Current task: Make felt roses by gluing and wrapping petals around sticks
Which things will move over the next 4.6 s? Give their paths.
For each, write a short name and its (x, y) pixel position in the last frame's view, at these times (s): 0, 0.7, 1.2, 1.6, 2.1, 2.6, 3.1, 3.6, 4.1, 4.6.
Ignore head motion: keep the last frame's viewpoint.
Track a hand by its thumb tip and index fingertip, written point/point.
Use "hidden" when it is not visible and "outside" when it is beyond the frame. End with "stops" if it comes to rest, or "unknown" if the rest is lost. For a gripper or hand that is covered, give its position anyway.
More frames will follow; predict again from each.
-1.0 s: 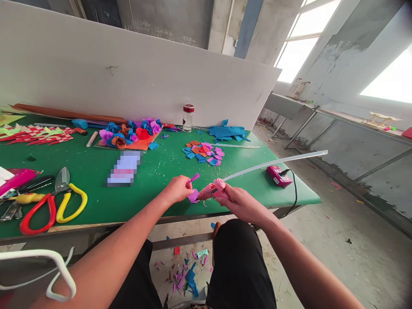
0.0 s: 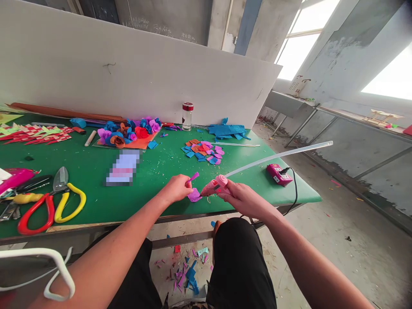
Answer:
pink hot glue gun: (218, 184) (225, 180) (226, 172) (232, 183) stops
purple felt petal: (194, 196) (195, 196) (188, 187) (180, 203) (186, 167) (184, 164) (182, 167) (181, 166) (180, 168) (179, 169)
stick with purple felt bud: (194, 177) (193, 178) (175, 168) (165, 180) (157, 165) (171, 172) (171, 173) (171, 172) (173, 174) (174, 176)
left hand: (190, 191)/(189, 192) (191, 192)/(190, 193) (188, 182)/(180, 186) (178, 195)/(173, 198) (161, 184)/(162, 178) (176, 186)/(172, 184) (180, 191)/(175, 185) stops

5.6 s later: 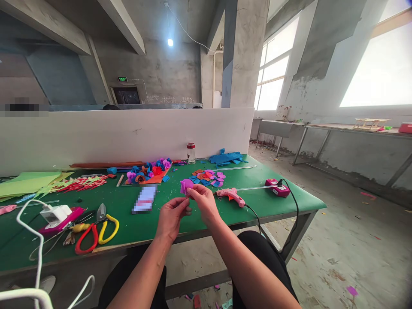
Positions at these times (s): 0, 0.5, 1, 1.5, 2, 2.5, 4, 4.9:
purple felt petal: (187, 185) (187, 186) (185, 189) (182, 191) (181, 189) (181, 189) (177, 190) (177, 191)
left hand: (191, 200)/(189, 200) (192, 199)/(189, 200) (181, 196)/(181, 193) stops
right hand: (188, 189)/(188, 192) (185, 196)/(187, 189) (184, 199)/(185, 191) (181, 203)/(183, 193) (182, 196)/(184, 198) (183, 196)/(185, 197) (180, 205)/(185, 194) (189, 195)/(191, 197)

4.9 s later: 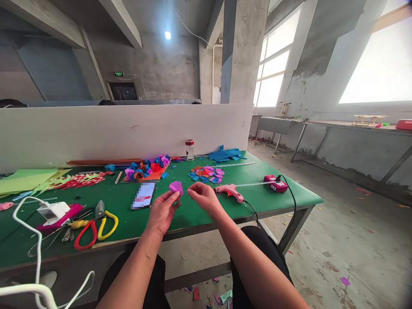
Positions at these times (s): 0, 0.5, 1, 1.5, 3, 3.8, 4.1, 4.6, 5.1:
purple felt petal: (176, 187) (173, 186) (174, 187) (173, 187) (172, 188) (179, 188) (181, 194) (180, 189) (180, 187)
left hand: (180, 193)/(178, 191) (177, 191)/(176, 192) (179, 192)/(177, 192) (180, 192)/(178, 191) (180, 194)/(179, 194) (183, 196)/(181, 198) (181, 198)/(178, 201) (183, 195)/(177, 199) (187, 195)/(183, 193)
right hand: (188, 191)/(189, 193) (180, 200)/(182, 202) (178, 198)/(181, 196) (179, 195)/(180, 196) (178, 198)/(179, 200) (188, 191)/(190, 194) (191, 190)/(193, 192) (178, 197)/(179, 195) (182, 192)/(182, 192)

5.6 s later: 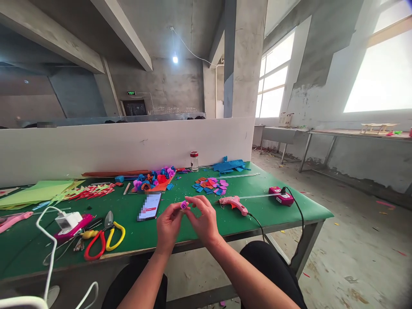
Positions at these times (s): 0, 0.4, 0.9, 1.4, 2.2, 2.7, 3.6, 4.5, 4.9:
purple felt petal: (184, 205) (184, 208) (183, 207) (184, 204) (190, 194) (189, 196) (192, 193) stops
stick with purple felt bud: (184, 207) (184, 209) (182, 208) (183, 206) (191, 199) (191, 201) (194, 196) stops
left hand: (186, 208)/(186, 206) (186, 209)/(187, 209) (184, 207)/(184, 206) (186, 206)/(184, 206) (197, 210)/(195, 212) (199, 212)/(198, 212) (195, 209)/(194, 206) (188, 202)/(191, 206) (197, 209)/(195, 208)
right hand: (185, 207)/(184, 200) (188, 208)/(184, 210) (193, 202)/(191, 203) (194, 201)/(193, 200) (197, 196)/(192, 204) (190, 206)/(191, 209) (194, 204)/(195, 206) (192, 202)/(193, 206) (191, 204)/(193, 202)

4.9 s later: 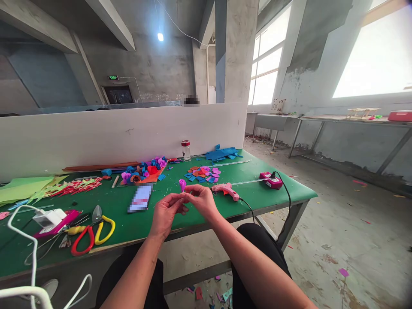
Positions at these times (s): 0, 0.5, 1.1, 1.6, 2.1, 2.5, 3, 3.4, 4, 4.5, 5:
purple felt petal: (183, 184) (184, 186) (181, 188) (185, 190) (182, 188) (181, 187) (182, 189) (183, 191) (172, 186) (170, 193) (183, 196)
stick with purple felt bud: (183, 188) (185, 189) (182, 192) (185, 193) (182, 191) (182, 191) (182, 192) (183, 193) (173, 189) (172, 196) (185, 200)
left hand: (186, 198)/(185, 198) (188, 200)/(188, 198) (186, 198)/(186, 201) (189, 200)/(188, 202) (188, 199)/(186, 199) (187, 198)/(186, 200) (185, 197)/(187, 198) (185, 198)/(186, 199) (180, 196)/(179, 196) (180, 200)/(180, 201) (193, 206)/(189, 209)
right hand: (180, 193)/(182, 192) (183, 192)/(185, 194) (185, 190)/(182, 189) (187, 187)/(186, 191) (182, 196)/(183, 193) (186, 189)/(187, 191) (181, 198)/(182, 196) (180, 197)/(181, 196) (192, 189)/(190, 187) (191, 194)/(190, 201) (194, 199)/(195, 204)

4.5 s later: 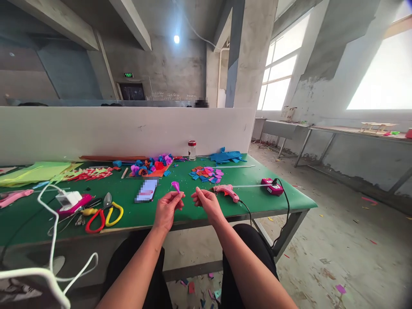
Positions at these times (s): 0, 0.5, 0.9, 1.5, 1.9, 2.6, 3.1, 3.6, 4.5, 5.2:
purple felt petal: (176, 185) (187, 190) (187, 189) (183, 187) (184, 187) (185, 187) (182, 185) (179, 183) (182, 185) (187, 189)
stick with purple felt bud: (177, 189) (188, 193) (188, 192) (185, 190) (185, 191) (186, 191) (184, 189) (180, 186) (183, 188) (189, 192)
left hand: (184, 193)/(184, 194) (195, 199)/(191, 202) (195, 198)/(191, 203) (191, 196)/(190, 200) (191, 196)/(190, 201) (191, 197)/(189, 201) (188, 195)/(189, 199) (185, 194)/(185, 194) (189, 197)/(188, 196) (195, 200)/(196, 202)
right hand: (195, 189)/(193, 195) (197, 193)/(198, 198) (191, 196)/(195, 202) (196, 194)/(199, 198) (191, 195)/(193, 200) (190, 196)/(191, 200) (201, 187)/(201, 196) (190, 207)/(193, 209) (198, 192)/(198, 197) (191, 196)/(191, 198)

